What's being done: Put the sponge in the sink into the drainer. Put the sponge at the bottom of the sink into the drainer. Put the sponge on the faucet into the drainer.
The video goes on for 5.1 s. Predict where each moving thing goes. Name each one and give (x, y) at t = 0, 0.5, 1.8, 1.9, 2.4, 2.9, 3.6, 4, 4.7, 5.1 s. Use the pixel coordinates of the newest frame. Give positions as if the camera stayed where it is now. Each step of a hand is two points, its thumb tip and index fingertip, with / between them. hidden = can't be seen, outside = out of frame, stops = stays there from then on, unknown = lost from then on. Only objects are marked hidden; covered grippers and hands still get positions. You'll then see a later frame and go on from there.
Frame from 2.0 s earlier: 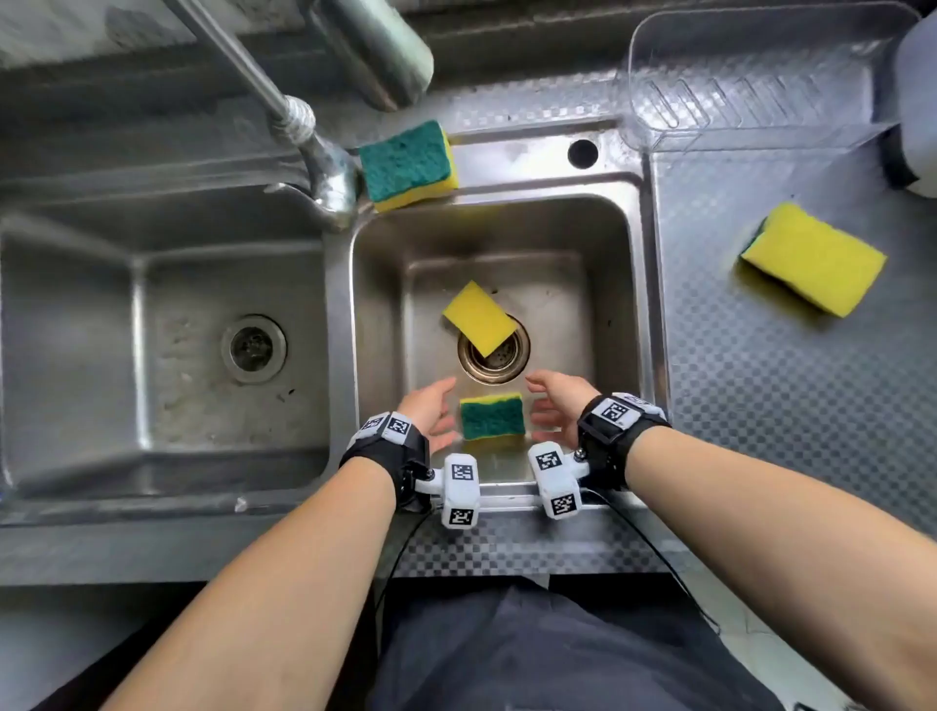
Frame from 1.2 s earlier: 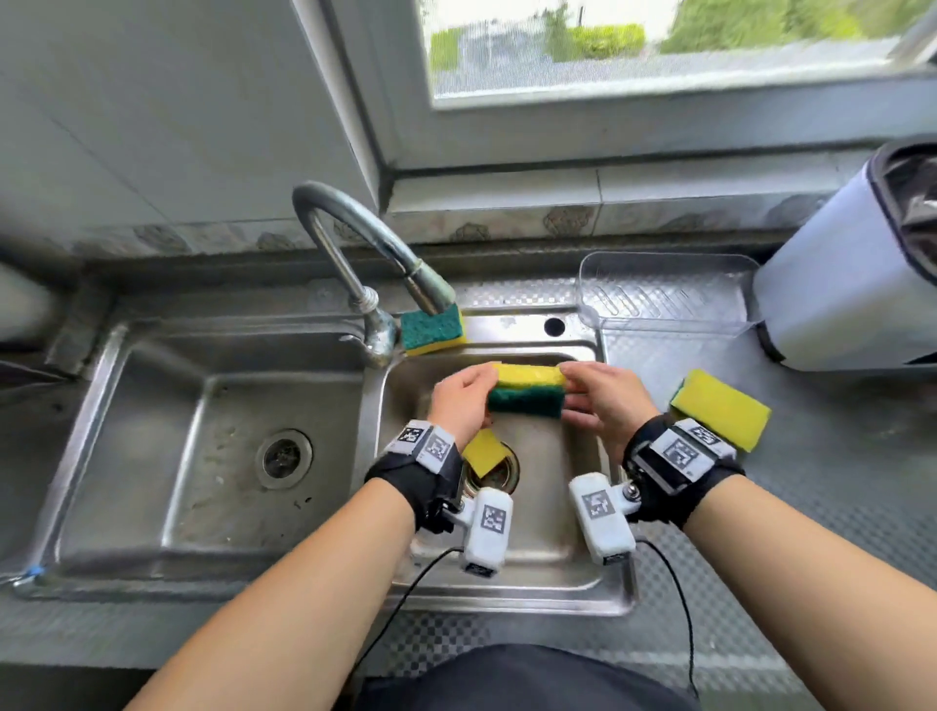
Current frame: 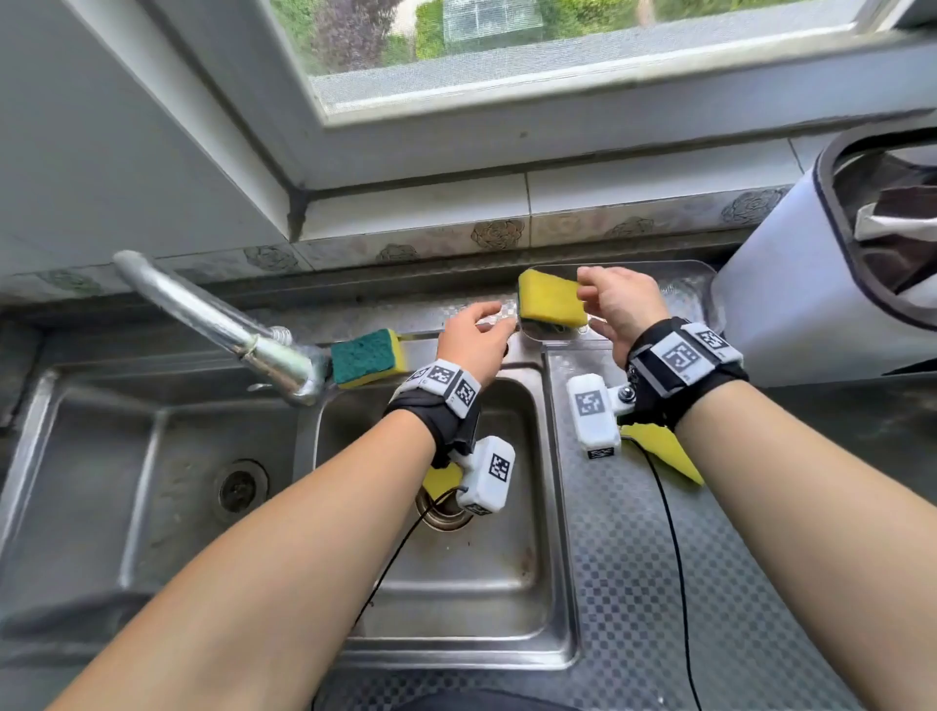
yellow and green sponge: (442, 479) (442, 479) (472, 371) (502, 335) (601, 298) (598, 305) stops
yellow and green sponge: (367, 358) (367, 358) (367, 358) (367, 358) (367, 358) (367, 358) (367, 358) (364, 363) (501, 321) (610, 286)
left hand: (515, 317)/(504, 306) (379, 391)/(384, 389) (426, 362)/(435, 349) (453, 327)/(462, 314) (592, 296)/(573, 288) (507, 326)/(510, 321) (377, 385)/(341, 365) (378, 379)/(347, 368) (461, 313)/(464, 310) (580, 290)/(586, 275)
right hand: (574, 269)/(576, 281) (443, 349)/(440, 361) (513, 367)/(510, 368) (548, 331)/(546, 333) (619, 272)/(619, 280) (602, 246)/(604, 252) (380, 336)/(389, 341) (371, 341)/(382, 343) (526, 301)/(523, 307) (644, 272)/(645, 272)

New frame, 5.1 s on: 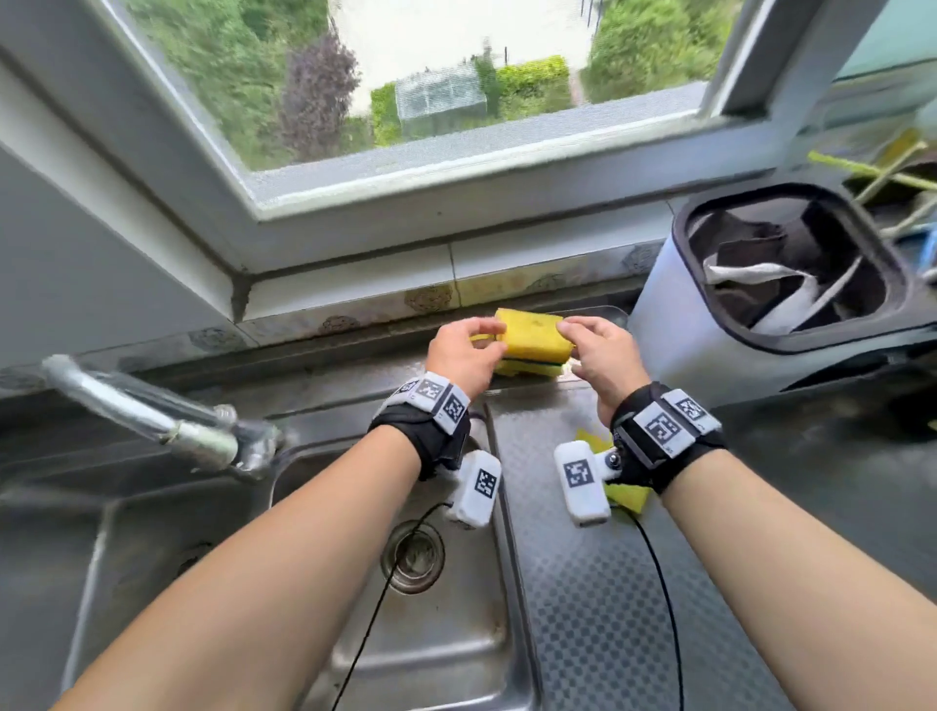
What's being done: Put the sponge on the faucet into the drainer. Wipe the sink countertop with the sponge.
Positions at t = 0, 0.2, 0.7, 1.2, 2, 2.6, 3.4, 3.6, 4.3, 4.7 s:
yellow and green sponge: (533, 336) (551, 337) (566, 339) stops
yellow and green sponge: (618, 476) (618, 476) (618, 476) (618, 476) (452, 501) (490, 511) (415, 696) outside (248, 539) (243, 547)
left hand: (504, 343)/(508, 329) (521, 336)/(531, 328) (543, 342)/(547, 332) (491, 418)/(501, 410) (423, 510)/(431, 509) (337, 607)/(348, 597) (295, 660)/(305, 659) (231, 697)/(238, 693) outside/(166, 709) (229, 629)/(233, 629)
right hand: (557, 322)/(558, 322) (565, 325)/(568, 328) (574, 311)/(571, 331) (586, 424)/(596, 408) (445, 561)/(443, 483) (493, 549)/(482, 516) outside outside (249, 568)/(251, 549) (248, 568)/(248, 553)

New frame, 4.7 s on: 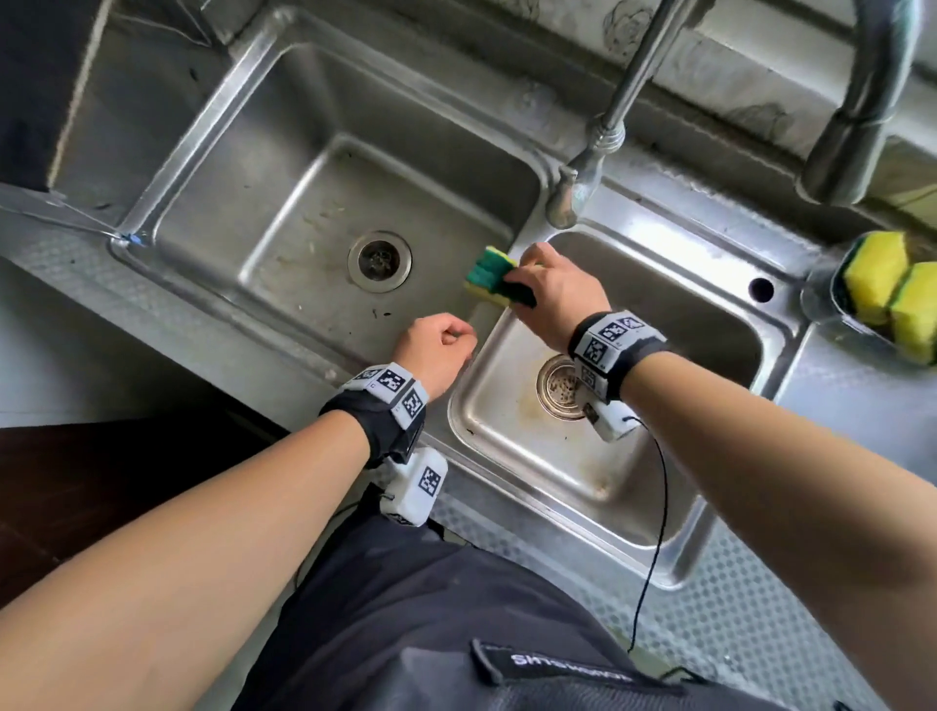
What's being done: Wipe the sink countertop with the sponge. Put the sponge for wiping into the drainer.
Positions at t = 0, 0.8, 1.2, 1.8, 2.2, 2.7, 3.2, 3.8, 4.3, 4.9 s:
yellow and green sponge: (498, 277) (728, 316) (701, 392) (517, 457) (518, 445) (807, 418) outside outside outside outside
left hand: (473, 339)/(478, 342) (541, 344)/(544, 347) (543, 375)/(545, 380) (505, 362)/(508, 366) (537, 377)/(529, 389) (827, 420)/(802, 382) outside outside outside outside
right hand: (507, 301)/(504, 286) (740, 346)/(743, 339) (700, 411)/(699, 414) (512, 459)/(536, 471) (536, 431)/(528, 434) (848, 437)/(866, 434) outside outside outside outside

